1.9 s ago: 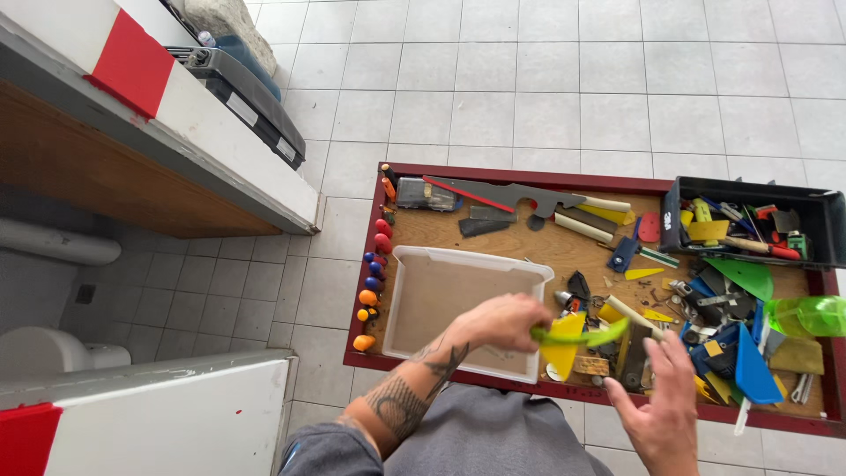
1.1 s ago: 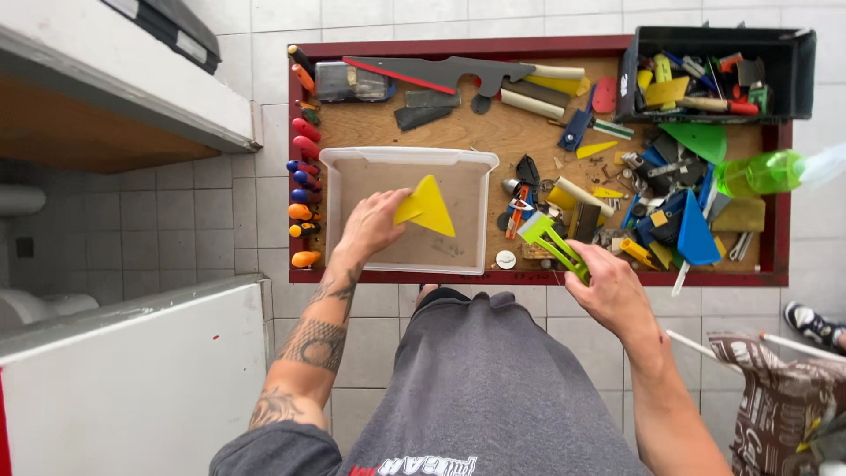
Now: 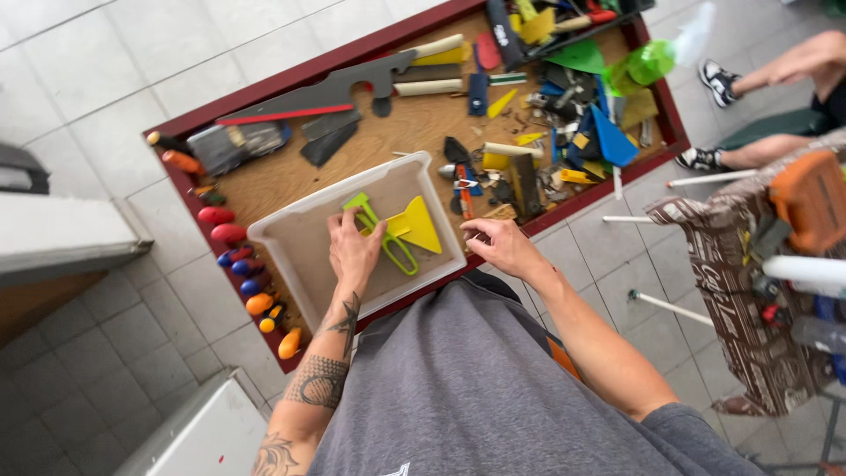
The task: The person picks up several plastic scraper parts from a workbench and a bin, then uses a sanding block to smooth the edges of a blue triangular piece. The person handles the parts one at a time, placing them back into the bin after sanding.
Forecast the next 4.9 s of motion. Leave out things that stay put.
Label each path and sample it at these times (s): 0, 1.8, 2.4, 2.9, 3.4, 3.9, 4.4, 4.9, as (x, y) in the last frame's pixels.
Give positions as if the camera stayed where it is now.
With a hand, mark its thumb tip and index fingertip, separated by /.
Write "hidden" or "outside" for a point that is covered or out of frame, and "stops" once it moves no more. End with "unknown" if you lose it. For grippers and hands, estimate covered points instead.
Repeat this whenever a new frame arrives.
narrow green loop-handled scraper: (382, 235) hidden hidden hidden hidden (430, 252) stops
green squeegee with grey blade: hidden outside outside (830, 193) outside (758, 154) (678, 188) (618, 236)
green squeegee with grey blade: hidden outside outside (828, 191) outside (725, 182) (444, 402) (387, 282)
green squeegee with grey blade: hidden outside outside (835, 194) outside (694, 149) (403, 371) (396, 249)
right hand: (470, 243)/(461, 230) (748, 287)/(738, 283) outside (818, 212)/(823, 209) outside (754, 211)/(736, 183) (682, 218)/(673, 206) (635, 259)/(625, 247)

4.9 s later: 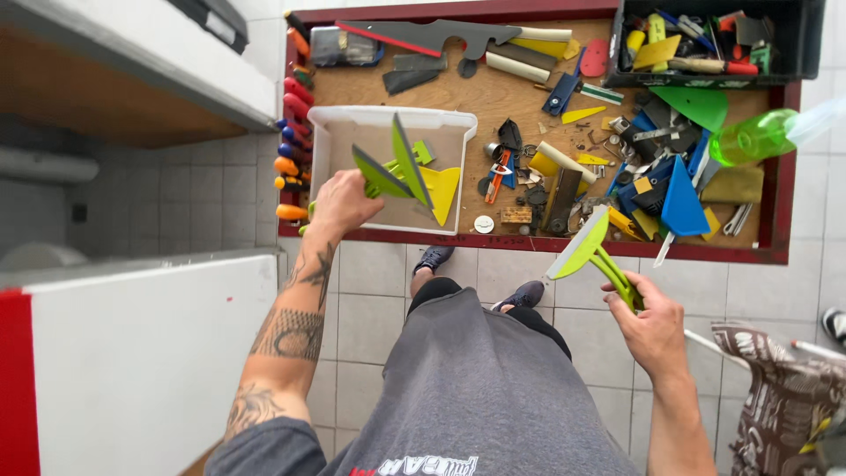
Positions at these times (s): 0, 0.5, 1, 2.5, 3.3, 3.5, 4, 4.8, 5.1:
yellow plastic scraper: (439, 188) (439, 188) (439, 188) (439, 188) (439, 188) (439, 188) (439, 188) (439, 188) (434, 156)
narrow green loop-handled scraper: (412, 157) hidden hidden hidden hidden (397, 155) (373, 160) (376, 154) (376, 154)
green squeegee with grey blade: (598, 258) (579, 315) outside outside hidden hidden hidden hidden hidden
green squeegee with grey blade: (370, 177) (414, 165) (415, 167) (407, 176) stops
green squeegee with grey blade: (402, 167) (439, 175) (437, 168) (425, 160) (425, 160) hidden hidden hidden hidden
left hand: (388, 203)/(370, 200) (407, 194)/(420, 157) (403, 155)/(399, 139) (354, 233)/(361, 215) (403, 189)/(412, 158) (387, 172)/(390, 151) (409, 176)/(420, 162) (427, 186)/(424, 161) (413, 184)/(422, 180)
right hand: (610, 298)/(607, 281) (557, 334)/(571, 328) outside (473, 467)/(474, 465) (501, 365)/(508, 360) (530, 349)/(537, 345) (565, 354)/(567, 350) (550, 326)/(555, 322) (502, 267)/(507, 259)

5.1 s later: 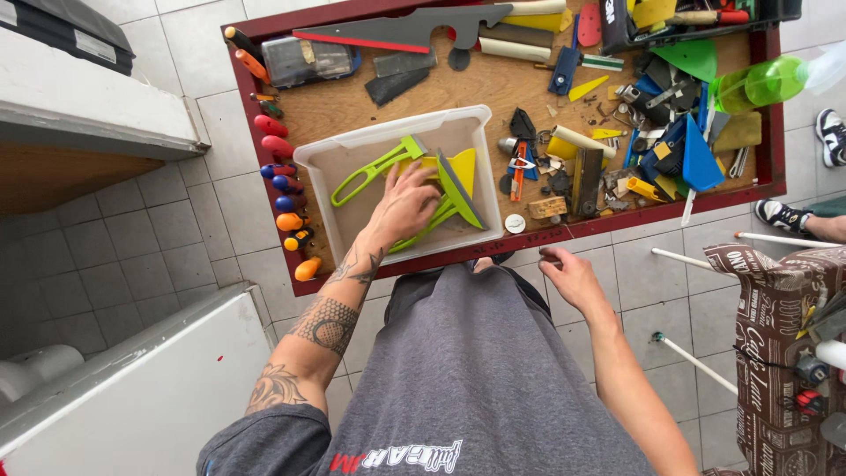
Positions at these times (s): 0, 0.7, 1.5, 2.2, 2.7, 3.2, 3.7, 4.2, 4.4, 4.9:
yellow plastic scraper: (447, 168) (451, 160) (435, 139) stops
narrow green loop-handled scraper: (378, 169) (378, 169) (378, 169) (380, 160) (423, 188) (428, 191) (403, 211) (401, 210) (355, 208) (331, 230)
green squeegee with grey blade: (443, 209) (443, 209) (445, 186) (431, 201) (440, 190) (450, 179) (519, 186) (483, 156) (422, 170) (369, 189)
left hand: (433, 203)/(438, 195) (430, 172)/(422, 156) (430, 206)/(431, 185) (375, 178)/(370, 161) (411, 204)/(416, 196) (410, 209)/(420, 201) (423, 207)/(429, 201) (422, 217)/(427, 202) (364, 221)/(364, 203) (353, 243)/(331, 196)
right hand: (541, 262)/(539, 251) (493, 224)/(502, 241) (497, 222)/(503, 242) (480, 217)/(490, 226) (433, 201)/(435, 211) (437, 198)/(436, 204) (519, 173)/(505, 168) (482, 184)/(494, 151) (442, 179)/(430, 160) (397, 201)/(384, 179)

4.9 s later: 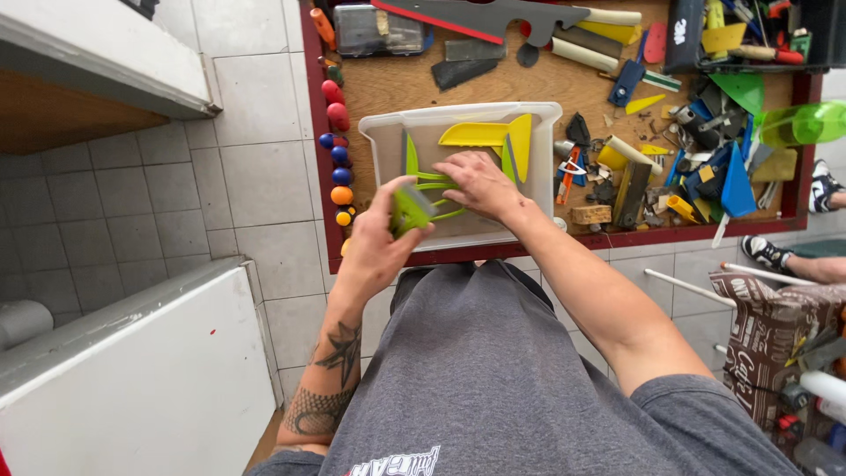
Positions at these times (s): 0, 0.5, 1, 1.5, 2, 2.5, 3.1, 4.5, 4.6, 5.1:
narrow green loop-handled scraper: (408, 212) (482, 217) (477, 222) stops
blue triangular plastic piece: (738, 188) (738, 188) (738, 188) (738, 188) (730, 179) (786, 214) (739, 198) (677, 197) (668, 196) (663, 225)
long white plastic stick: (720, 230) (720, 230) (720, 230) (744, 210) (771, 187) (802, 161) (725, 163) stops
left hand: (429, 228)/(413, 176) (487, 233)/(503, 200) (484, 210)/(490, 197) (504, 249)/(500, 242) (508, 297)/(498, 290) (672, 240)/(657, 215) (706, 230)/(708, 230) (622, 196)/(602, 173) (609, 193)/(590, 172) (585, 200)/(581, 206)
right hand: (448, 193)/(438, 168) (613, 225)/(615, 214) (665, 257)/(666, 247) (751, 221)/(747, 213) (710, 208)/(743, 170) (769, 206)/(771, 193) (720, 210)/(767, 182) (702, 192)/(697, 188) (697, 191)/(691, 188) (690, 226)/(689, 209)

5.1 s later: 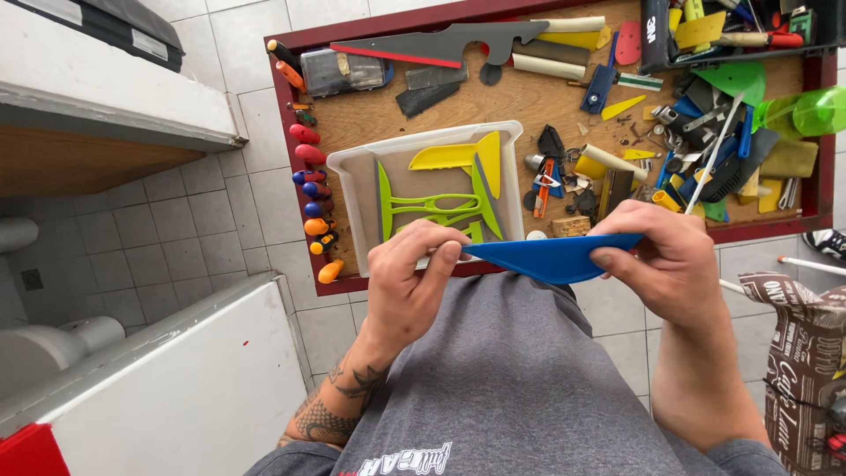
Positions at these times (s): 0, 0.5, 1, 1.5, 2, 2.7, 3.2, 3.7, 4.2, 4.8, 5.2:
blue triangular plastic piece: (553, 258) (459, 281) (471, 235) (471, 228) (527, 245) (418, 242) (353, 259) (438, 251) (475, 234) (487, 229) (430, 252)
bunch of small metal wrenches: (789, 193) (789, 193) (789, 193) (783, 191) (796, 198) (709, 206) stops
left hand: (457, 242)/(465, 244) (419, 243)/(413, 243) (467, 246)/(462, 231) (471, 225)/(458, 208) (527, 228)/(517, 210) (403, 236)/(400, 224) (337, 251)/(330, 244) (425, 239)/(414, 235) (463, 222)/(446, 219) (474, 218)/(464, 211) (415, 241)/(407, 236)
right hand: (590, 254)/(593, 237) (483, 288)/(480, 281) (530, 271)/(523, 257) (769, 206)/(787, 189) (790, 207)/(785, 203) (729, 150)/(726, 143) (762, 59)/(756, 41) outside (697, 2)/(685, 29) outside/(695, 12) outside/(703, 15)

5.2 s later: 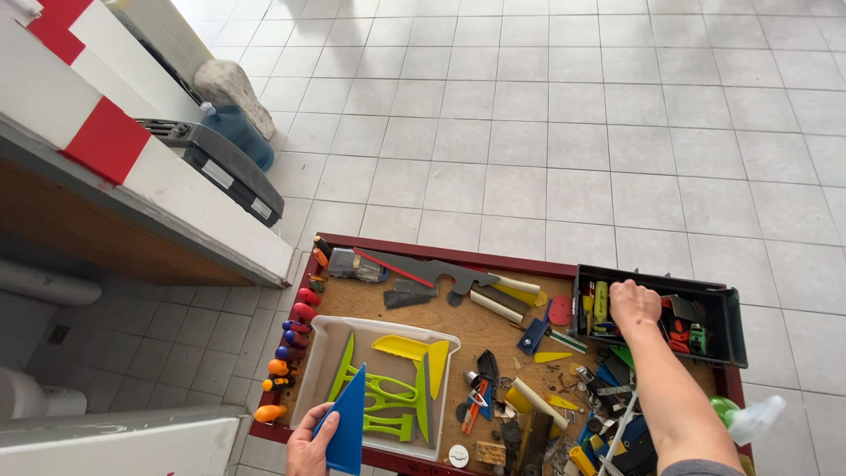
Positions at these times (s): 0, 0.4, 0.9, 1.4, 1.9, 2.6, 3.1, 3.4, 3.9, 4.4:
blue triangular plastic piece: (346, 426) (348, 401) (386, 376) (335, 396) (318, 362) (292, 408) (281, 414) (281, 411) (284, 406) (290, 415)
metal utility knife: hidden (636, 283) (422, 387) (387, 415) (378, 421) (351, 423) (387, 410) (360, 422) (371, 410) (379, 405)
left hand: (335, 409)/(336, 403) (334, 391)/(339, 379) (376, 373)/(394, 358) (320, 382)/(330, 361) (302, 375)/(316, 342) (279, 383)/(300, 371) (274, 389)/(292, 381) (274, 386)/(292, 378) (279, 382)/(297, 376) (287, 390)/(303, 382)
right hand: (630, 299)/(619, 309) (644, 297)/(645, 294) (424, 408)/(420, 392) (379, 451)/(392, 444) (384, 448)/(385, 414) (356, 445)/(355, 426) (388, 436)/(388, 420) (370, 444)/(366, 430) (384, 433)/(380, 422) (384, 430)/(382, 417)

